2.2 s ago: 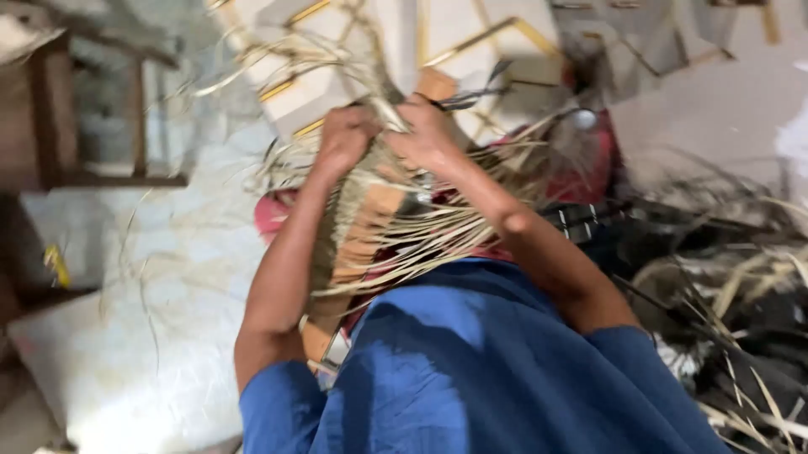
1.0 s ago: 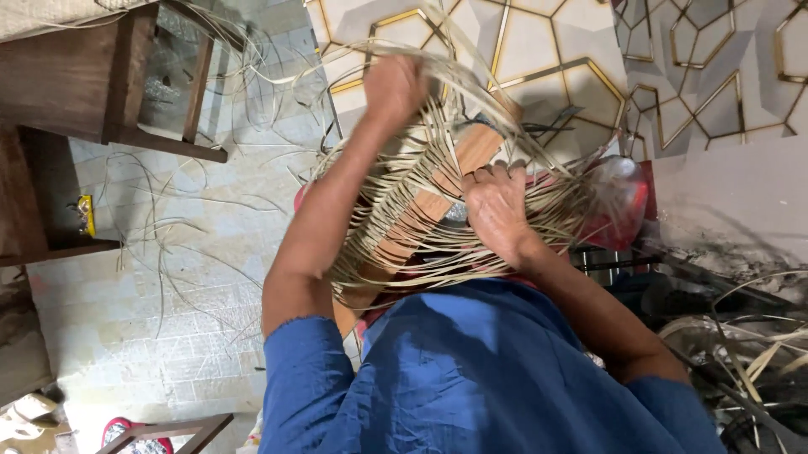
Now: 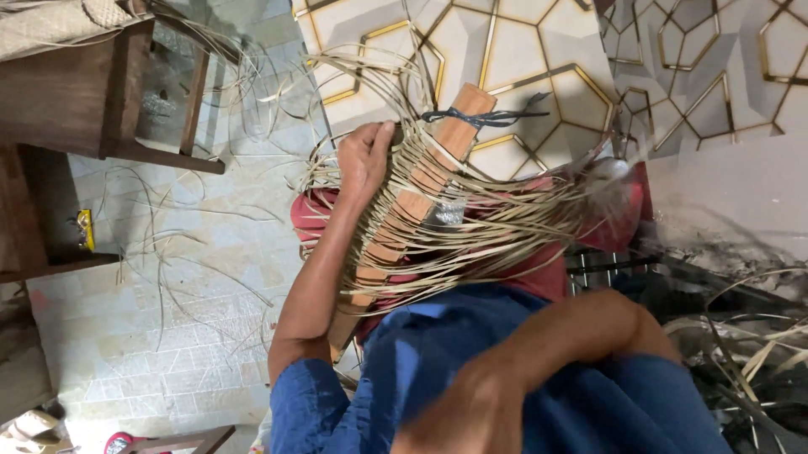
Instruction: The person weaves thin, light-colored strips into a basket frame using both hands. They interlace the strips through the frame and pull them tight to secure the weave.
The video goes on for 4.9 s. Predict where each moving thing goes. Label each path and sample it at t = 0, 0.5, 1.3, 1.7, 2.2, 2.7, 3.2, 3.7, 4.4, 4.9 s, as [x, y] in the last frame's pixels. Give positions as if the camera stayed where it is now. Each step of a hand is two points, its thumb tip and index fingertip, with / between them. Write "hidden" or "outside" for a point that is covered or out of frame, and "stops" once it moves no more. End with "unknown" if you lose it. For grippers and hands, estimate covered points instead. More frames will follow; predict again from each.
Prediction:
long pale straw strip: hidden hidden [521, 7] outside [555, 14] [246, 74] hidden hidden hidden hidden
left hand: [389, 127]/[390, 147] [414, 143]/[406, 155] [434, 132]/[428, 138] [425, 122]/[412, 129] [429, 121]/[428, 117] [184, 130]/[151, 69] [412, 133]/[411, 119] [393, 102]/[395, 116] [313, 170]/[309, 175] [420, 123]/[400, 145]
right hand: [446, 347]/[408, 369] [386, 310]/[352, 300] [436, 134]/[425, 117] [437, 134]/[435, 125] [431, 131]/[431, 124] [434, 137]/[431, 137] [435, 130]/[427, 126] [436, 134]/[431, 126] [415, 99]/[412, 77] [412, 90]/[407, 79]

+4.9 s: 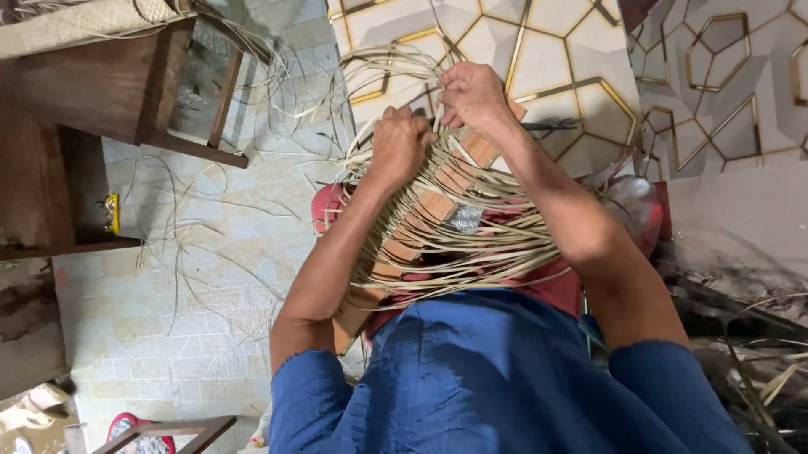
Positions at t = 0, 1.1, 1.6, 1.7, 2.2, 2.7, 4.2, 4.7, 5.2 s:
left hand: [446, 129]/[424, 149] [425, 139]/[430, 141] [433, 137]/[432, 138] [434, 137]/[433, 138] [433, 141]/[433, 142] [432, 136]/[437, 143] [441, 134]/[433, 143] [444, 136]/[437, 144] [448, 133]/[441, 141]
right hand: [440, 97]/[436, 86] [430, 171]/[438, 177] [443, 151]/[440, 161] [440, 149]/[441, 164] [450, 111]/[440, 101] [445, 125]/[445, 121] [443, 134]/[456, 129] [448, 104]/[450, 105] [457, 151]/[468, 134]

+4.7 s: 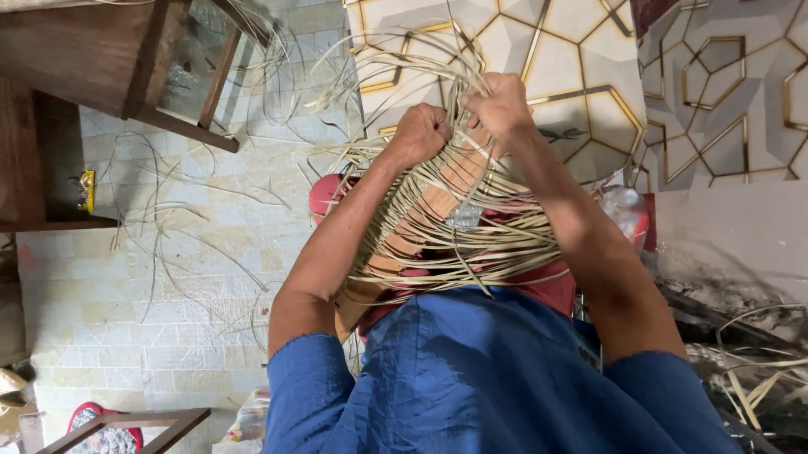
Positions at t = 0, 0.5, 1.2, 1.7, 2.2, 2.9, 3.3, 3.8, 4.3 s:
left hand: [451, 133]/[443, 140] [454, 131]/[447, 138] [459, 136]/[450, 141] [469, 131]/[446, 139] [462, 130]/[452, 132] [432, 62]/[423, 88] [450, 131]/[452, 130] [454, 117]/[443, 125] [462, 147]/[450, 143]
right hand: [461, 101]/[463, 102] [465, 149]/[477, 132] [467, 129]/[481, 118] [561, 26]/[562, 28] [473, 164]/[466, 151] [468, 151]/[457, 144] [478, 115]/[464, 107] [465, 129]/[463, 135] [464, 123]/[460, 122]

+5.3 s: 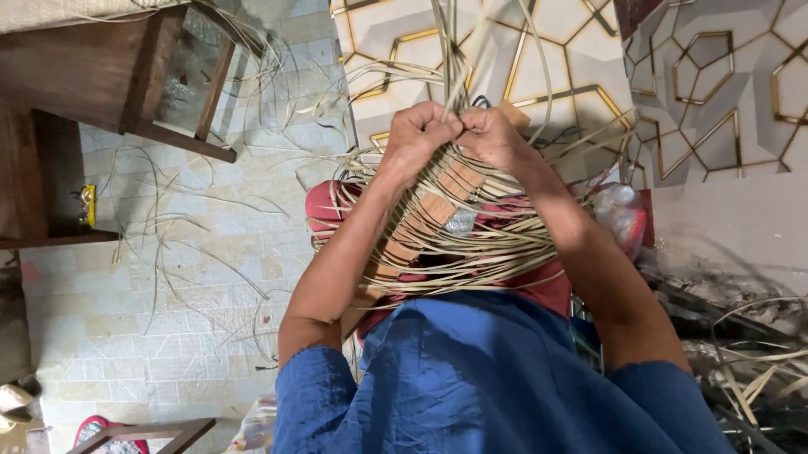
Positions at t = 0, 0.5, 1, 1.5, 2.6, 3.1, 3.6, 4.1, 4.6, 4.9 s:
left hand: [464, 127]/[464, 123] [429, 109]/[432, 97] [441, 145]/[439, 147] [428, 137]/[437, 144] [439, 141]/[440, 145] [439, 138]/[439, 144] [446, 132]/[441, 139] [443, 135]/[440, 140] [447, 136]/[442, 138] [444, 137]/[449, 141]
right hand: [432, 138]/[432, 133] [487, 114]/[488, 97] [476, 127]/[467, 113] [447, 138]/[452, 149] [453, 135]/[453, 141] [453, 124]/[456, 123] [444, 147]/[460, 153] [456, 135]/[448, 136] [461, 119]/[461, 118] [444, 114]/[455, 121]

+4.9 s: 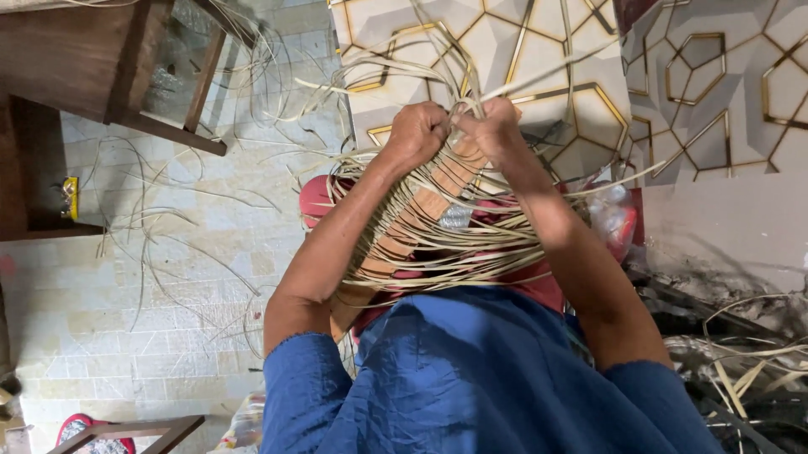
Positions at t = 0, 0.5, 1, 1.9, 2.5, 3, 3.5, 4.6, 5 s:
left hand: [443, 134]/[447, 138] [460, 131]/[442, 142] [461, 132]/[449, 141] [459, 132]/[446, 132] [446, 111]/[447, 119] [461, 116]/[460, 106] [464, 114]/[463, 110] [459, 116]/[458, 110] [467, 113]/[456, 112]
right hand: [444, 111]/[455, 118] [589, 101]/[573, 98] [470, 149]/[461, 144] [462, 156]/[458, 152] [463, 131]/[458, 123] [475, 118]/[474, 115] [470, 107]/[470, 100] [469, 101]/[470, 88] [465, 106]/[473, 97]

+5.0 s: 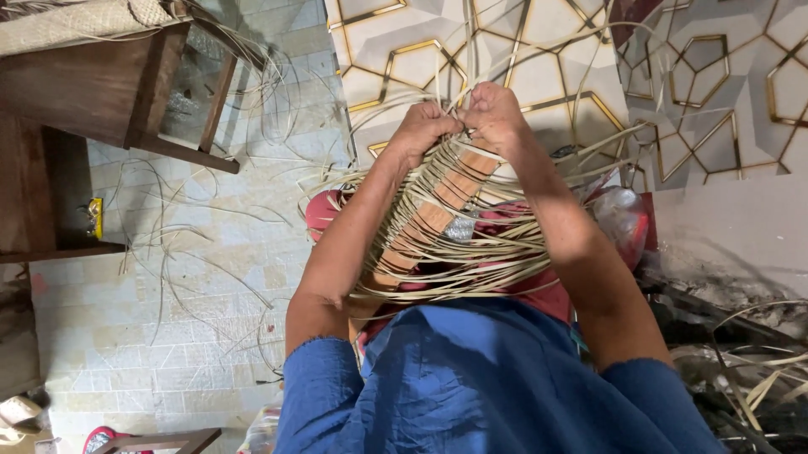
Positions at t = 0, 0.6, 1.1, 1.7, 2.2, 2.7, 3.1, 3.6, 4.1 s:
left hand: [462, 123]/[452, 123] [459, 121]/[431, 127] [449, 105]/[439, 110] [461, 101]/[447, 110] [465, 118]/[455, 111] [460, 127]/[447, 128] [462, 132]/[451, 131] [460, 131]/[455, 125] [467, 132]/[459, 121]
right hand: [459, 117]/[467, 107] [461, 107]/[471, 109] [462, 120]/[471, 116] [465, 125]/[466, 116] [466, 129]/[471, 116] [487, 101]/[493, 102] [469, 91]/[469, 82] [471, 133]/[471, 112] [473, 122]/[471, 118]

